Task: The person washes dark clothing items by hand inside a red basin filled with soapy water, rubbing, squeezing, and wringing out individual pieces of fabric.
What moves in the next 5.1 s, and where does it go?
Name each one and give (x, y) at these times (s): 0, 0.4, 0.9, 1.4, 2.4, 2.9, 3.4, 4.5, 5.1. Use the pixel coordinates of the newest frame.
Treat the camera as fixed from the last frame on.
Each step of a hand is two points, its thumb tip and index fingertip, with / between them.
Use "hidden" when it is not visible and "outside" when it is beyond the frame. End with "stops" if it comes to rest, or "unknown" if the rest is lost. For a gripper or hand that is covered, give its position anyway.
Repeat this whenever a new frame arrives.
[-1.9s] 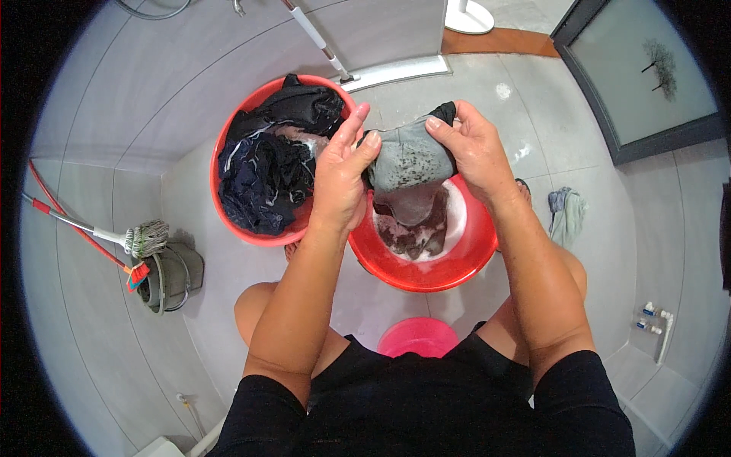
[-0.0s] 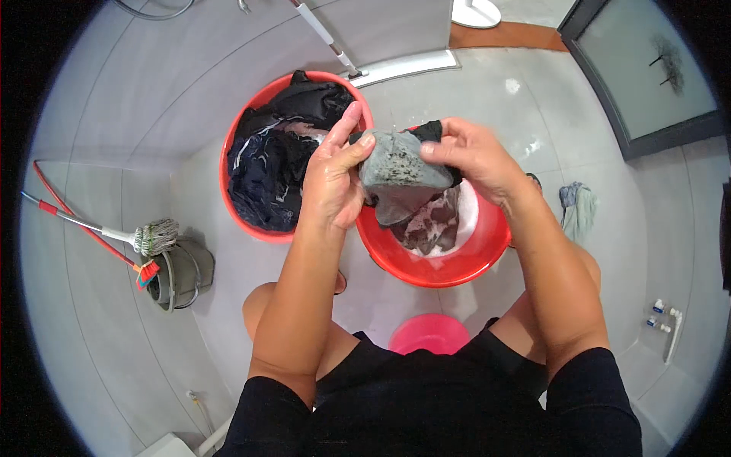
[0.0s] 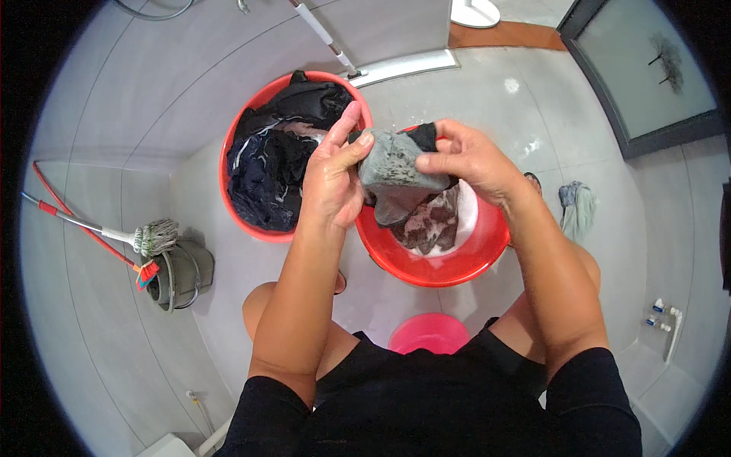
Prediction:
black underwear with grey lining: (397, 169) (422, 164) (443, 195) (435, 200) (419, 171) (388, 165) (433, 183) (431, 164) (424, 174)
left hand: (370, 138)/(360, 109) (397, 156)/(389, 126) (424, 136)/(440, 143) (420, 145)/(436, 149) (380, 133)/(374, 115) (386, 137)/(402, 135) (425, 219)/(418, 168) (418, 138)/(435, 152) (434, 191)/(427, 174)
right hand: (422, 151)/(419, 145) (427, 135)/(428, 140) (430, 127)/(439, 141) (422, 138)/(434, 151) (430, 140)/(421, 133) (396, 136)/(413, 150) (421, 140)/(438, 149) (424, 112)/(441, 127) (414, 147)/(435, 140)

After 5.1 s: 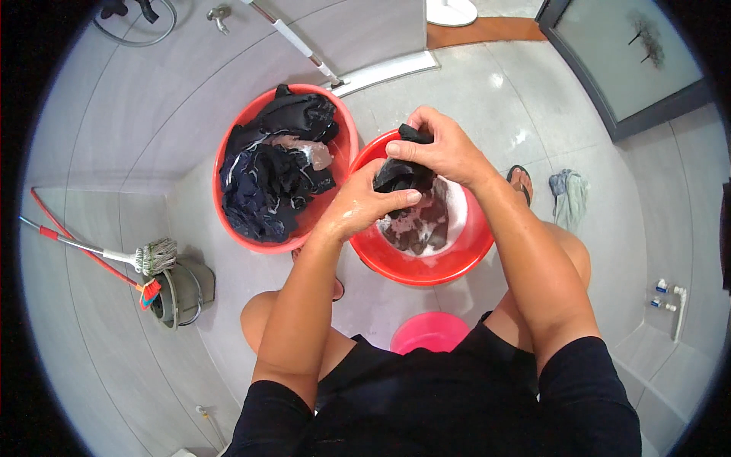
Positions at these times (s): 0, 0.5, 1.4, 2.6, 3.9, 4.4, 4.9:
black underwear with grey lining: (403, 175) (385, 171) (358, 154) (389, 169) (382, 166) (353, 183) (401, 193)
left hand: (414, 190)/(407, 175) (366, 156)/(367, 130) (306, 135)/(305, 111) (327, 145)/(336, 140) (355, 140)/(361, 140) (328, 146)/(348, 147) (373, 128)/(410, 134)
right hand: (389, 150)/(411, 141) (395, 165)/(401, 139) (393, 213)/(390, 200) (421, 170)/(428, 113) (406, 150)/(415, 143) (340, 192)/(345, 188) (382, 132)/(394, 141)

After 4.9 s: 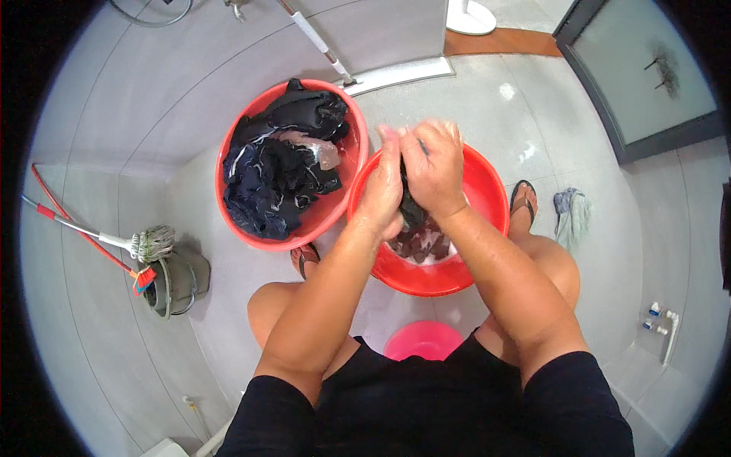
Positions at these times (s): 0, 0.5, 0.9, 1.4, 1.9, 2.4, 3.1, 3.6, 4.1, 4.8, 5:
black underwear with grey lining: (411, 203) (388, 163) (363, 182) (391, 179) (406, 165) (415, 167) (397, 170) (408, 154) (393, 179) (374, 182) (417, 199)
left hand: (389, 135)/(424, 143) (335, 126)/(365, 120) (358, 164)/(368, 172) (363, 153)/(381, 155) (387, 147)/(396, 141) (378, 172)/(364, 142) (345, 138)/(344, 135) (385, 150)/(402, 149) (370, 141)/(377, 142) (337, 142)/(349, 146) (381, 154)/(397, 157)
right hand: (397, 140)/(409, 149) (434, 148)/(406, 178) (355, 219)/(372, 206) (406, 157)/(395, 153) (425, 142)/(430, 149) (457, 119)/(451, 125) (453, 159)/(442, 151) (382, 158)/(398, 151) (411, 154)/(426, 150) (358, 180)/(359, 172) (385, 141)/(399, 150)

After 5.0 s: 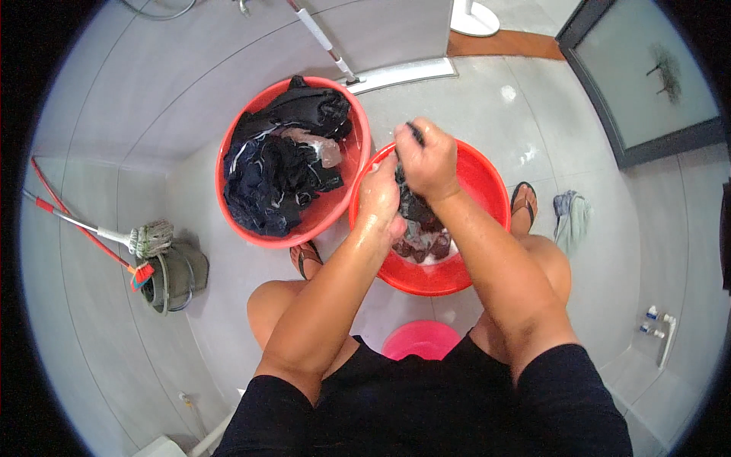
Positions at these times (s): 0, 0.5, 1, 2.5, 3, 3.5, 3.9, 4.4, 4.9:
black underwear with grey lining: (413, 200) (413, 191) (379, 161) (379, 170) (389, 185) (366, 210) (404, 178) (397, 203) (386, 189)
left hand: (378, 154)/(394, 158) (392, 150)/(423, 154) (324, 136)/(333, 126) (333, 131)/(337, 123) (385, 177)/(395, 176) (378, 176)/(388, 177) (366, 186)/(352, 171) (382, 167)/(390, 171) (358, 157)/(363, 149)
right hand: (383, 142)/(396, 151) (392, 124)/(395, 138) (414, 156)/(408, 149) (432, 146)/(383, 159) (379, 182)/(385, 174) (374, 201)/(379, 185) (432, 132)/(434, 144) (411, 192)/(413, 169) (365, 198)/(361, 175)

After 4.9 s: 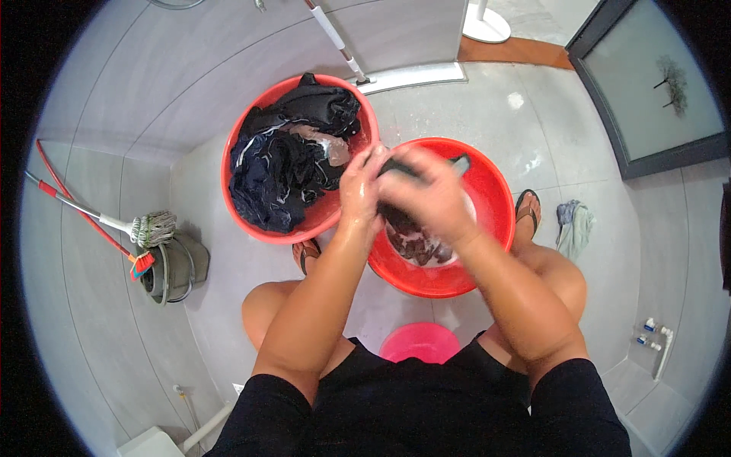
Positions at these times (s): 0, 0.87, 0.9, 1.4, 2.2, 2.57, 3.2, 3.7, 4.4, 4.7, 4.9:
black underwear with grey lining: (397, 189) (403, 189) (402, 184) (404, 173) (398, 172) (430, 193) (393, 160) (406, 170) (410, 159) (383, 170) (377, 161)
left hand: (370, 154)/(375, 146) (389, 154)/(400, 160) (380, 149)/(393, 154) (392, 159)/(408, 157) (377, 155)/(382, 131) (423, 180)/(408, 163) (354, 148)/(366, 145) (368, 150)/(367, 158) (390, 153)/(412, 133) (313, 145)/(365, 125) (280, 137)/(350, 108)
right hand: (377, 196)/(373, 173) (421, 177)/(427, 168) (423, 185)/(427, 175) (378, 177)/(399, 169) (428, 160)/(421, 178) (435, 156)/(427, 171) (448, 182)/(455, 178) (431, 153)/(443, 162) (420, 182)/(419, 172) (424, 175)/(428, 168) (414, 199)/(422, 179)

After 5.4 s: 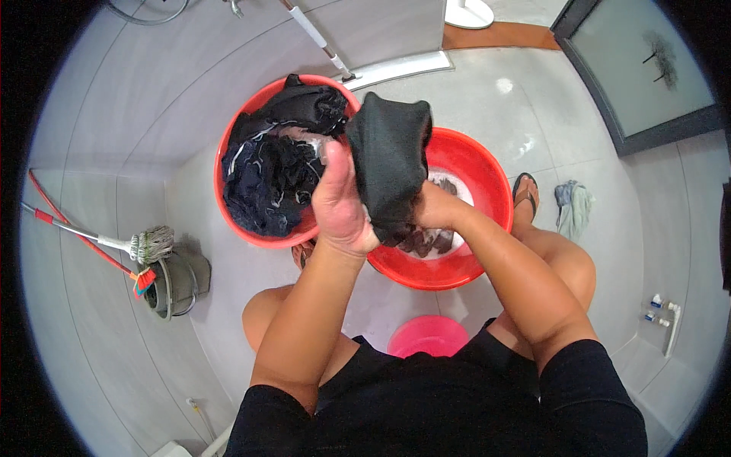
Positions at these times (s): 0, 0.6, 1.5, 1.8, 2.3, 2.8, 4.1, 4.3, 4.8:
black underwear with grey lining: (388, 160) (402, 142) (430, 118) (416, 189) (426, 159) (420, 164) (415, 141) (417, 144) (434, 151)
left hand: (323, 143)/(382, 121) (326, 131)/(340, 149) (430, 166)/(433, 148) (376, 134)/(398, 126) (327, 120)/(334, 132) (326, 129)/(330, 139) (388, 129)/(382, 110) (375, 123)/(377, 114) (396, 130)/(395, 111)
right hand: (393, 208)/(386, 189) (459, 129)/(438, 113) (450, 117)/(450, 66) (425, 145)/(419, 163) (488, 140)/(463, 136) (503, 119)/(471, 104) (452, 110)/(448, 113) (477, 104)/(470, 103) (467, 117)/(465, 98)

